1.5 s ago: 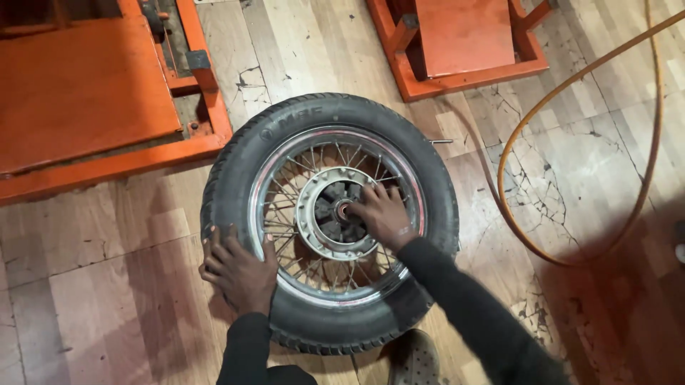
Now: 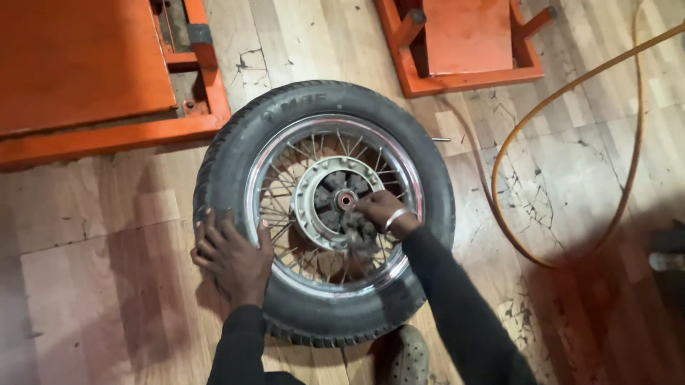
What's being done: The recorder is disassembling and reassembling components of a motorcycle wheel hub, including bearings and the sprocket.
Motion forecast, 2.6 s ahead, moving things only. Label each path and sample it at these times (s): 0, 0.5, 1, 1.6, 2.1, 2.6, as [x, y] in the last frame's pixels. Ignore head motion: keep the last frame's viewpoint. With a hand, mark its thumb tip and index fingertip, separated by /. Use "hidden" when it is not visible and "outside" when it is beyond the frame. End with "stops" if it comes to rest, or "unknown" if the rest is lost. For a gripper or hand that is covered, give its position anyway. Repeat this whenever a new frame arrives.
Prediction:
dirty dark grey rag: [360, 230] [344, 190] [356, 206] [346, 205] [346, 200] [346, 194]
right hand: [353, 202]/[361, 205] [354, 197]/[351, 187] [364, 218]/[352, 193] [354, 205]/[356, 199] [353, 207]/[356, 188] [355, 208]/[357, 188]

